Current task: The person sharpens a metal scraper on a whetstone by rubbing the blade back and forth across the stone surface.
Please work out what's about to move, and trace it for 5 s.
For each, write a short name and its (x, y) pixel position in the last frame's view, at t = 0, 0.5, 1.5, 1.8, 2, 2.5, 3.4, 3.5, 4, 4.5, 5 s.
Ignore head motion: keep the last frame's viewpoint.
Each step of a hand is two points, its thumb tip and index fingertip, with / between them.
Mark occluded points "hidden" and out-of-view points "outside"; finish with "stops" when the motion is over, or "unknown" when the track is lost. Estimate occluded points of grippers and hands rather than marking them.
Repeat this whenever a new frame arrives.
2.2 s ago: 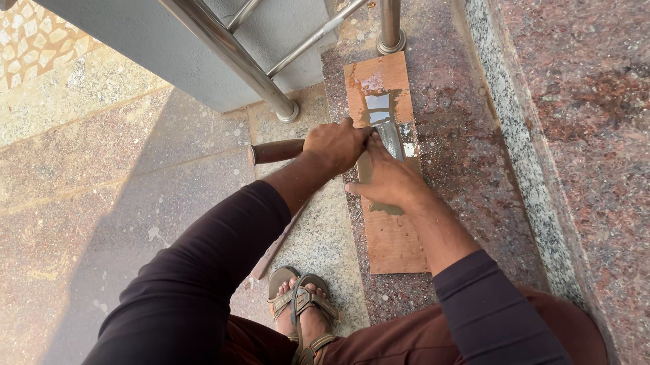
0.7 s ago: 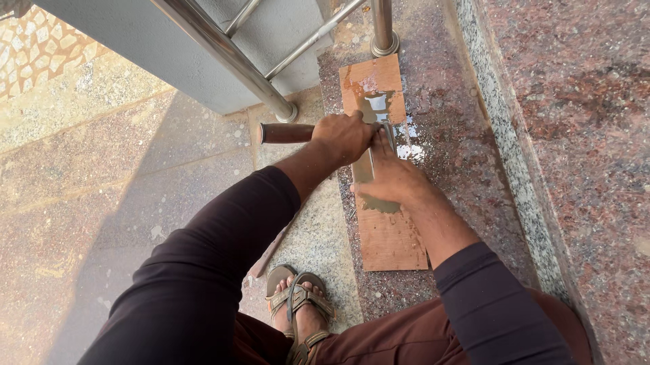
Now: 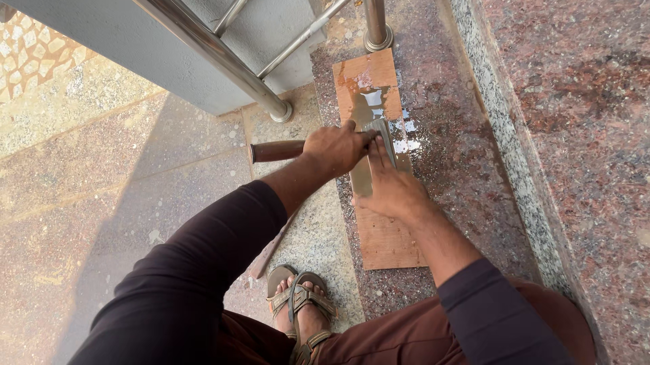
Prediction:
metal scraper with wooden handle: (317, 146) (320, 146) (314, 153) (316, 179) (327, 151) (320, 177) (312, 151) (312, 149) (344, 215) (343, 221) (327, 236)
left hand: (370, 160)/(373, 146) (366, 156)/(367, 143) (360, 155)/(364, 144) (369, 168)/(376, 156) (371, 155)/(375, 142) (368, 165)/(382, 148) (357, 153)/(368, 136) (359, 140)/(355, 131) (383, 206)/(367, 166) (380, 213)/(365, 172) (359, 257)/(336, 193)
right hand: (355, 207)/(378, 141) (350, 200)/(381, 139) (339, 202)/(377, 148) (343, 222)/(384, 169) (347, 199)/(389, 144) (347, 220)/(386, 163) (345, 200)/(376, 142) (351, 179)/(371, 132) (394, 176)/(392, 176) (394, 171)/(386, 178) (373, 201)/(370, 201)

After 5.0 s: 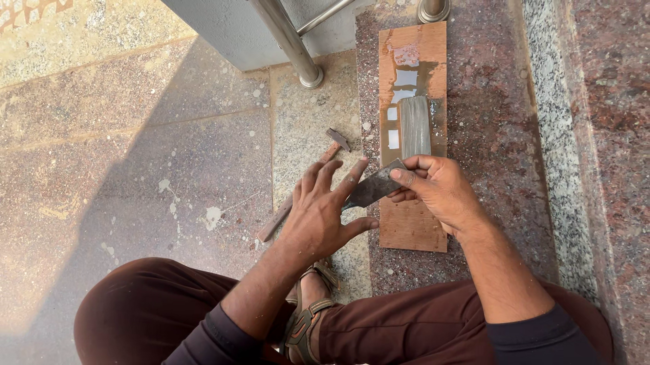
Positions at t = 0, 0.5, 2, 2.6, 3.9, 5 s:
metal scraper with wooden handle: (347, 203) (362, 200) (362, 191) (362, 192) (362, 193) (357, 190)
left hand: (380, 227)/(365, 158) (324, 176)/(295, 167) (363, 204)/(355, 184) (363, 206)/(355, 187) (362, 207)/(355, 188) (357, 201)/(349, 187)
right hand: (401, 172)/(396, 173) (418, 169)/(413, 168) (447, 145)/(423, 154) (438, 150)/(423, 157) (436, 146)/(421, 160) (440, 152)/(431, 153)

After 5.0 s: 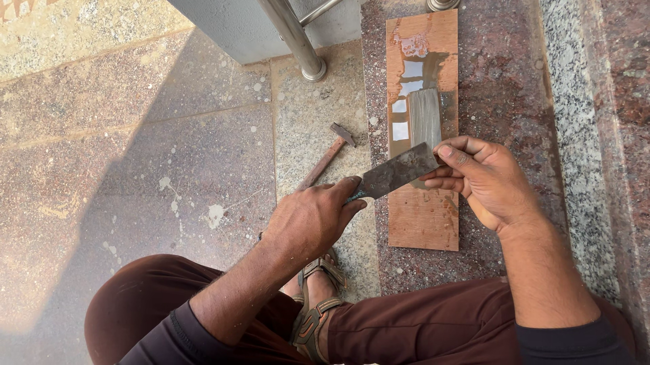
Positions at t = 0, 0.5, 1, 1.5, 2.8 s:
metal scraper with wooden handle: (361, 191) (360, 191) (362, 194) (366, 149) (354, 102)
left hand: (362, 204)/(352, 188) (361, 205)/(351, 190) (364, 210)/(355, 189) (368, 147)/(391, 126) (399, 117)/(398, 105)
right hand: (447, 150)/(438, 151) (442, 156)/(430, 156) (466, 138)/(462, 138) (466, 158)/(468, 124) (366, 168)/(409, 114)

